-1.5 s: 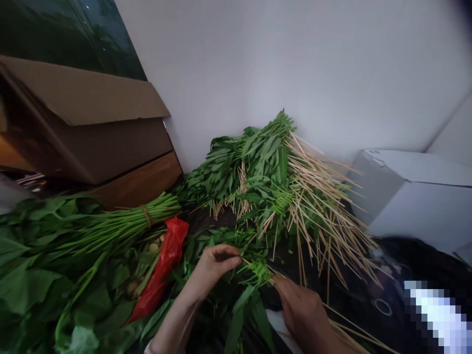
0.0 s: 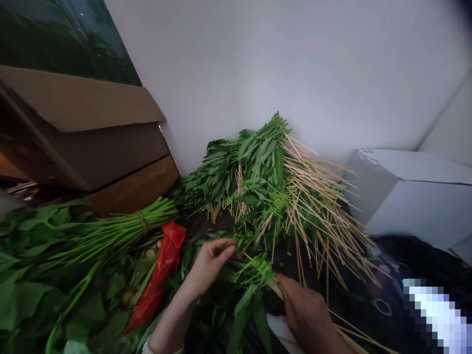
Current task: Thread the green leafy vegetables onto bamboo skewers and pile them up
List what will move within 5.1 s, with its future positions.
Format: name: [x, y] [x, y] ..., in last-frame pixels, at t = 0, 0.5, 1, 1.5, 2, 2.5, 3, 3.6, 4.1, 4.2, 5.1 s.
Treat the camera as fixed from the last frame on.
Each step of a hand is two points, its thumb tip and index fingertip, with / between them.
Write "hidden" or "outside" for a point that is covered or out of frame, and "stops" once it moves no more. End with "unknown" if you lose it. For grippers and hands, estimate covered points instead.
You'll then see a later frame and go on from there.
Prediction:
leafy green sprig: [230, 264] [232, 264] [236, 272] hidden hidden hidden hidden hidden hidden hidden hidden
leafy green sprig: hidden hidden hidden [231, 240] [229, 235] [223, 246] [236, 253] [236, 253] [239, 256] [239, 256] [241, 271]
left hand: [237, 246]/[240, 246] [241, 254]/[243, 253] [244, 263]/[244, 264] [236, 232]/[239, 230] [228, 231]/[233, 228] [221, 237]/[219, 230] [239, 252]/[239, 241] [239, 249]/[240, 238] [243, 253]/[246, 243] [243, 253]/[247, 245] [248, 267]/[246, 266]

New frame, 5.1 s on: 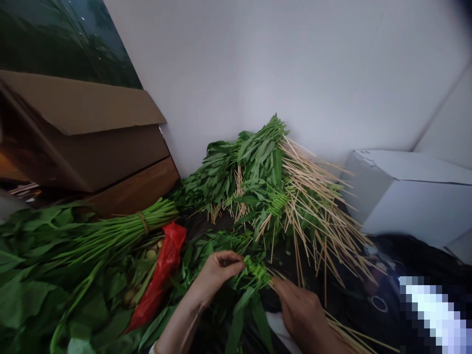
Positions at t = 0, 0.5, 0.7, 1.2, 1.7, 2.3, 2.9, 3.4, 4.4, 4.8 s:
bamboo skewer full of leafy greens: [260, 274] [258, 274] [258, 275] [259, 273] [261, 271] [261, 271] [261, 270] [260, 271] [286, 197] [282, 189]
leafy green sprig: hidden hidden [239, 232] [232, 230] [232, 256] [238, 261] [237, 260] [241, 268] hidden hidden
left hand: [247, 266]/[245, 265] [241, 226]/[243, 224] [241, 230]/[241, 225] [235, 217]/[237, 213] [235, 248]/[236, 244] [246, 256]/[244, 252] [243, 255]/[241, 250] [246, 261]/[245, 260] [251, 262]/[249, 237] [258, 269]/[258, 258]
right hand: [286, 293]/[267, 281] [286, 294]/[269, 285] [286, 295]/[269, 285] [286, 292]/[270, 282] [285, 290]/[273, 279] [284, 289]/[272, 279] [284, 289]/[271, 279] [286, 291]/[271, 279] [316, 274]/[306, 263] [319, 261]/[309, 256]

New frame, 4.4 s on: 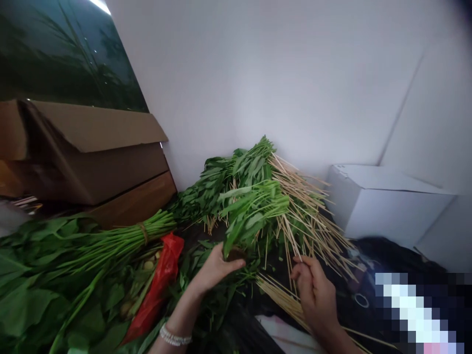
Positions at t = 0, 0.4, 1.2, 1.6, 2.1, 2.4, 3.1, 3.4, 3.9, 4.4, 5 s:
bamboo skewer full of leafy greens: [276, 205] [272, 198] [260, 151] [261, 155] [266, 156] [266, 156] [266, 156] [266, 156] [266, 156] [266, 156] hidden
bamboo skewer: hidden hidden hidden hidden hidden hidden [298, 300] [290, 272] [272, 266] [268, 267] [265, 267]
leafy green sprig: hidden hidden hidden hidden hidden hidden hidden [247, 266] [237, 262] [242, 270] [234, 266]
left hand: [247, 263]/[245, 243] [254, 274]/[254, 265] [250, 277]/[252, 268] [254, 273]/[255, 265] [255, 271]/[257, 265] [258, 273]/[257, 267] [256, 271]/[257, 269] [251, 261]/[253, 254] [239, 253]/[241, 253] [243, 266]/[246, 263] [236, 253]/[238, 249]
right hand: [302, 269]/[295, 261] [304, 258]/[297, 255] [265, 159]/[265, 154] [267, 167]/[269, 164] [303, 266]/[298, 256] [300, 306]/[298, 307] [305, 306]/[300, 308] [303, 287]/[296, 285] [281, 275]/[273, 265] [281, 277]/[272, 270] [279, 280]/[267, 268]

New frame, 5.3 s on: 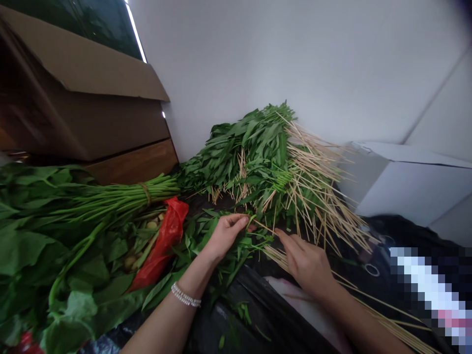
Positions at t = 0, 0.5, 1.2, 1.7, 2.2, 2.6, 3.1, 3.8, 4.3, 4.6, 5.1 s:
bamboo skewer: [274, 232] [273, 233] [270, 237] [284, 225] [286, 224] [315, 212] [273, 235] [288, 238] [275, 235] stops
leafy green sprig: [244, 234] [243, 234] [254, 249] [266, 233] [267, 230] [271, 216] [253, 220] [242, 276] [241, 263] stops
small green stem piece: hidden hidden hidden hidden [266, 244] [247, 214] [246, 213] [237, 204] [249, 217] [250, 218] [252, 220]
left hand: [251, 219]/[255, 221] [252, 219]/[254, 224] [267, 233]/[267, 240] [273, 253]/[270, 243] [277, 260]/[276, 257] [250, 217]/[250, 217] [247, 217]/[248, 212] [237, 211]/[236, 204] [249, 219]/[249, 214] [250, 221]/[249, 215] [252, 222]/[252, 218]
right hand: [290, 245]/[276, 231] [289, 247]/[274, 233] [281, 246]/[270, 238] [291, 235]/[283, 229] [295, 232]/[287, 226] [323, 224]/[317, 214] [284, 247]/[275, 237] [296, 248]/[285, 240] [288, 247]/[276, 238] stops

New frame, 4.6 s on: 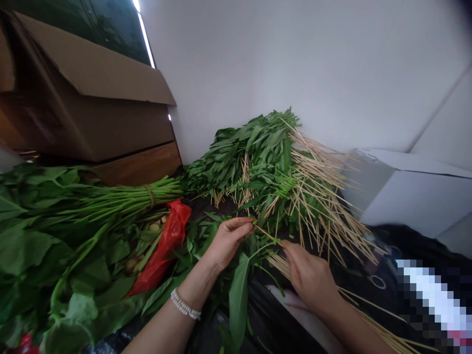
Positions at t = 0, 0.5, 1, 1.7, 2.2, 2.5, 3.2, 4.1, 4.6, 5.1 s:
bamboo skewer: [278, 242] [278, 244] [277, 244] [283, 239] [284, 238] [284, 238] [278, 243] [274, 247] [314, 233] [299, 238]
leafy green sprig: hidden hidden hidden hidden [285, 291] [228, 243] [236, 256] [242, 262] [256, 246] [249, 251]
left hand: [254, 226]/[253, 221] [256, 228]/[255, 223] [260, 232]/[259, 229] [285, 281]/[296, 279] [292, 297]/[294, 294] [239, 216]/[246, 215] [254, 227]/[253, 226] [267, 243]/[266, 242] [261, 237]/[261, 232] unknown
right hand: [292, 254]/[279, 245] [290, 256]/[277, 246] [288, 256]/[275, 246] [292, 249]/[284, 244] [293, 247]/[284, 244] [293, 248]/[284, 242] [290, 254]/[279, 246] [287, 258]/[274, 249] [316, 248]/[307, 239] [307, 252]/[297, 242]

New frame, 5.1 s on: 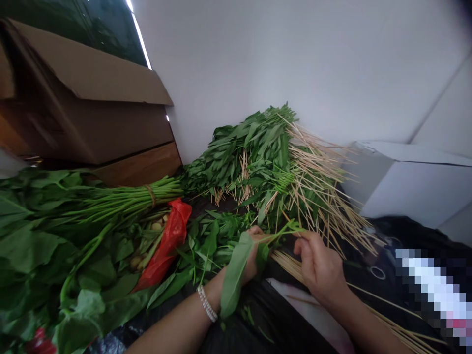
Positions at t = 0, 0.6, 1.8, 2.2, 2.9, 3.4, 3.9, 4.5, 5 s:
bamboo skewer: [296, 231] [277, 236] [276, 237] [276, 237] [275, 239] [272, 254] [267, 262] [276, 238] [275, 238]
leafy green sprig: [247, 246] [238, 261] [238, 260] [238, 262] [237, 264] hidden hidden hidden hidden
leafy green sprig: hidden [229, 225] [232, 238] [232, 238] [233, 243] [235, 269] [236, 280] [241, 259] [240, 261]
small green stem piece: hidden hidden hidden hidden hidden hidden [260, 240] [247, 216] [252, 221]
right hand: [304, 244]/[294, 235] [290, 248]/[277, 239] [288, 249]/[276, 240] [289, 249]/[276, 241] [288, 251]/[275, 242] [283, 262]/[275, 265] [277, 268]/[270, 270] [289, 251]/[277, 243] [288, 251]/[276, 243]

